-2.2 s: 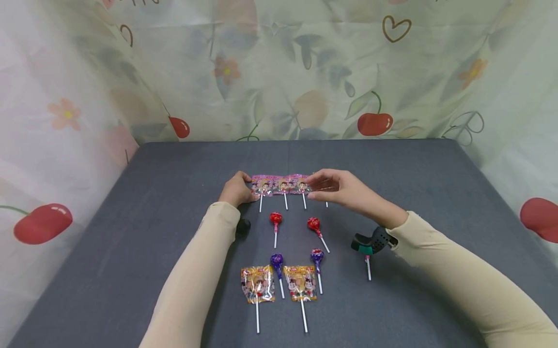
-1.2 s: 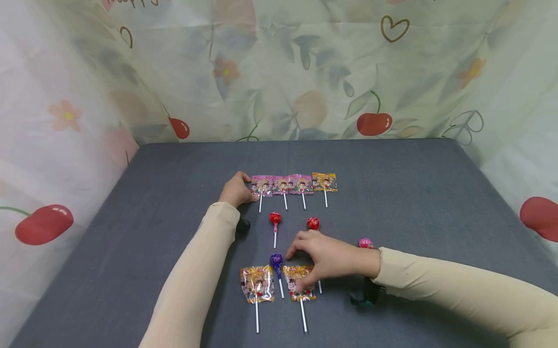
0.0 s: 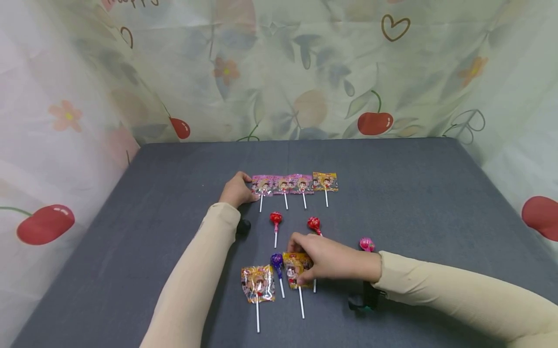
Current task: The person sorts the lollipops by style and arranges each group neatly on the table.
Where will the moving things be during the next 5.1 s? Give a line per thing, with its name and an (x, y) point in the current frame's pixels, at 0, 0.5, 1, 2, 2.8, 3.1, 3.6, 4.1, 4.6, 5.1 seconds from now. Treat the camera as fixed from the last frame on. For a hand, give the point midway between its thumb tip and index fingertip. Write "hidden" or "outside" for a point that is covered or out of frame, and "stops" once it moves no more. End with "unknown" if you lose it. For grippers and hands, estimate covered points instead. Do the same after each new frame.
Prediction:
flat lollipop in orange packet: (298, 273) (297, 265) (301, 263) (329, 183) (348, 162) (347, 168) (348, 179) stops
right hand: (292, 264) (290, 256) (293, 253) (327, 173) (344, 152) (342, 159) (344, 171) stops

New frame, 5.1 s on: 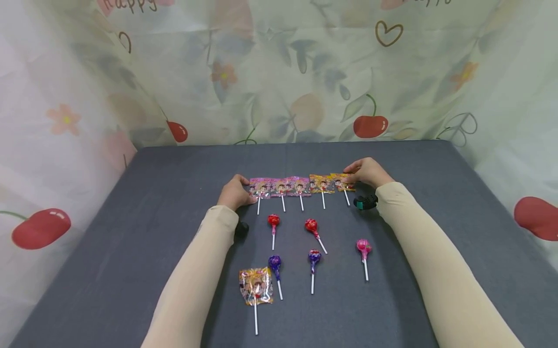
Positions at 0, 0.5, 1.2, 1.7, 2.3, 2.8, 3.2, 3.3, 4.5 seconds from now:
flat lollipop in orange packet: (255, 288) (255, 288) (255, 288) (255, 288) (255, 288) (255, 288) (255, 288) (255, 288) (264, 275)
right hand: (342, 176) (342, 176) (342, 176) (321, 164) (250, 248) (249, 273) (248, 278) (248, 279) (260, 267)

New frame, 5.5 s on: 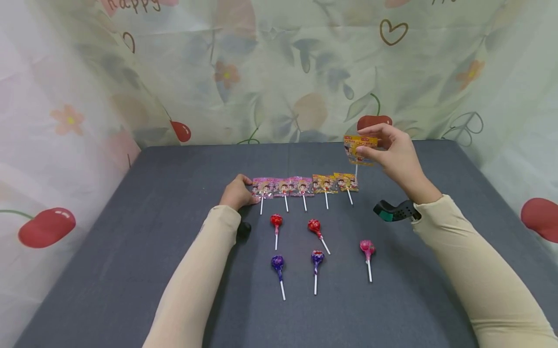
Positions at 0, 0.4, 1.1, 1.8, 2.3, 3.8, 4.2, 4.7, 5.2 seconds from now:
flat lollipop in orange packet: (359, 152) (367, 163) (369, 181) stops
red round lollipop: (276, 227) (276, 227) (276, 227) (276, 227) (276, 227) (276, 227) (277, 228) (285, 228) (287, 233)
left hand: (256, 191) (256, 191) (256, 191) (256, 191) (256, 191) (267, 189) (280, 219) (288, 219) (290, 224)
right hand: (355, 142) (363, 153) (365, 172) stops

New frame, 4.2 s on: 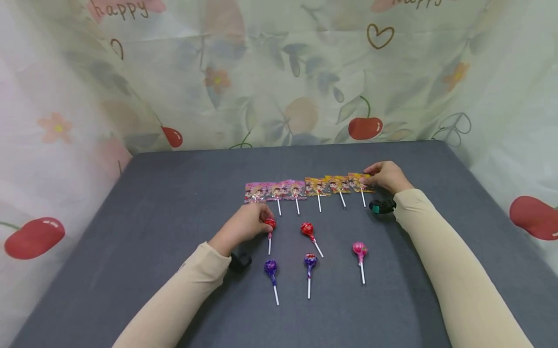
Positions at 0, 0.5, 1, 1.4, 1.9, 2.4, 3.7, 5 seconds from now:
red round lollipop: (270, 232) (279, 232) (280, 237) stops
red round lollipop: (311, 236) (311, 236) (311, 236) (311, 236) (311, 236) (311, 236) (303, 231) (290, 237)
left hand: (273, 223) (281, 222) (283, 228) stops
right hand: (359, 177) (359, 177) (360, 177) (358, 177) (356, 172) (318, 181) (297, 222) (290, 229)

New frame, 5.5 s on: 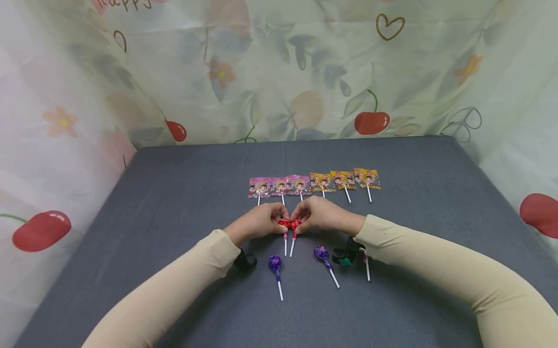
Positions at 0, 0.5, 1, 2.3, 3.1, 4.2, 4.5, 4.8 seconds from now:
purple round lollipop: (326, 262) (326, 262) (326, 262) (325, 262) (318, 232) (311, 234) stops

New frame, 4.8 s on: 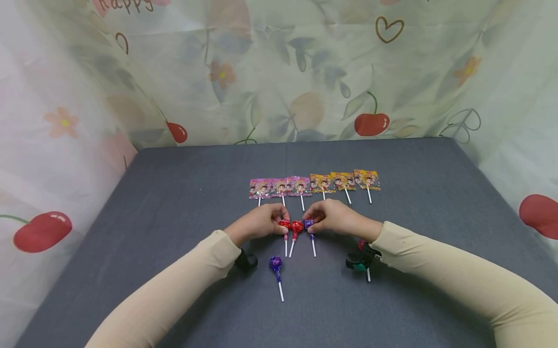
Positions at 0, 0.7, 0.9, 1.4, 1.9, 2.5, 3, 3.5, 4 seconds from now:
purple round lollipop: (277, 273) (277, 273) (277, 273) (277, 273) (277, 273) (277, 273) (277, 273) (292, 250) (316, 229)
right hand: (305, 223) (304, 223) (304, 222) (300, 211) (282, 238) (273, 259) (272, 261) (287, 238) (312, 214)

